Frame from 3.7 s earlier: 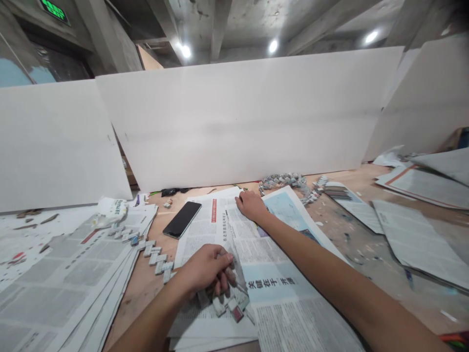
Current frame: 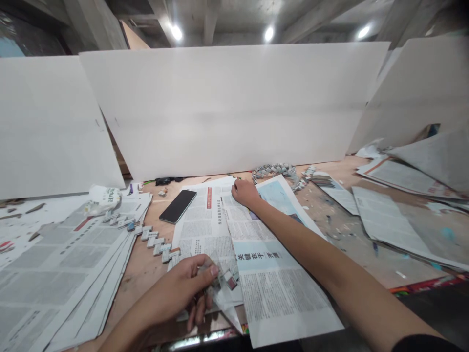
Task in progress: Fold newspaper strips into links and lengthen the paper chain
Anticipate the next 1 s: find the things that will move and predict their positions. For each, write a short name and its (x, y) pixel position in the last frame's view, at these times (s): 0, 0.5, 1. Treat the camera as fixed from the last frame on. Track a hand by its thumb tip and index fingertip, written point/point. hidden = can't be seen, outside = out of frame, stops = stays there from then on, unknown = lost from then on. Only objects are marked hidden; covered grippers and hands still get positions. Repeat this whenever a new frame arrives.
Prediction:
clear plastic triangle ruler: (221, 296) (195, 245) (200, 215)
left hand: (226, 269)/(219, 283) (201, 206)/(194, 193) (247, 241)/(238, 254)

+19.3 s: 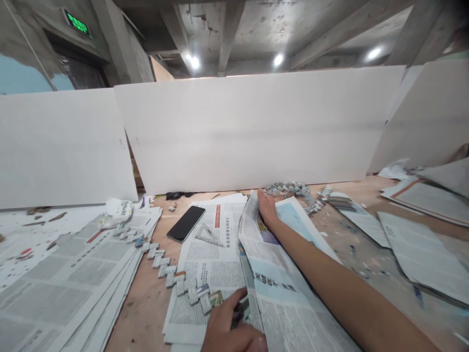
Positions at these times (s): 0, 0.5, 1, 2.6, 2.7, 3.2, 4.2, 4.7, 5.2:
folded newspaper with blue headline band: (282, 284) (281, 288) (277, 287) (288, 278) (287, 276) (288, 268) (292, 292) (286, 272) (277, 268)
right hand: (259, 189)/(263, 202) (259, 190)/(263, 202) (258, 190)/(262, 202) (261, 225)/(261, 229) (266, 222)/(266, 228) (281, 236)/(277, 239) (286, 300)/(273, 286) (276, 233)/(277, 244) (272, 249)/(270, 215)

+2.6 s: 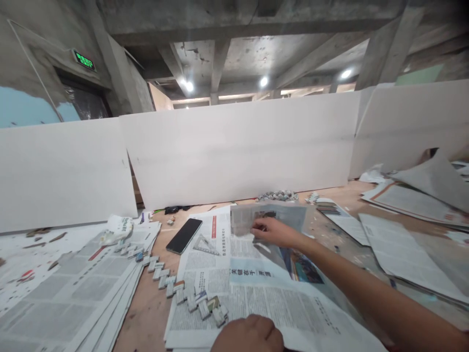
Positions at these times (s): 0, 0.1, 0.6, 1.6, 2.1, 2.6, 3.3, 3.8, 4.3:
folded newspaper with blue headline band: (276, 277) (275, 274) (274, 266) (277, 286) (273, 270) (269, 271) (266, 269) stops
left hand: outside/(275, 350) (262, 338)/(264, 328) (251, 300)/(259, 291) (248, 316)/(260, 304) (261, 321)/(270, 293) (230, 269)/(229, 263) (186, 237)/(180, 240) (184, 236)/(177, 233) (184, 236)/(178, 237)
right hand: (251, 231)/(252, 235) (255, 228)/(257, 233) (267, 239)/(265, 242) (271, 292)/(262, 284) (261, 235)/(264, 246) (264, 253)/(261, 223) (262, 243)/(257, 247) (261, 232)/(260, 239) (262, 230)/(259, 238)

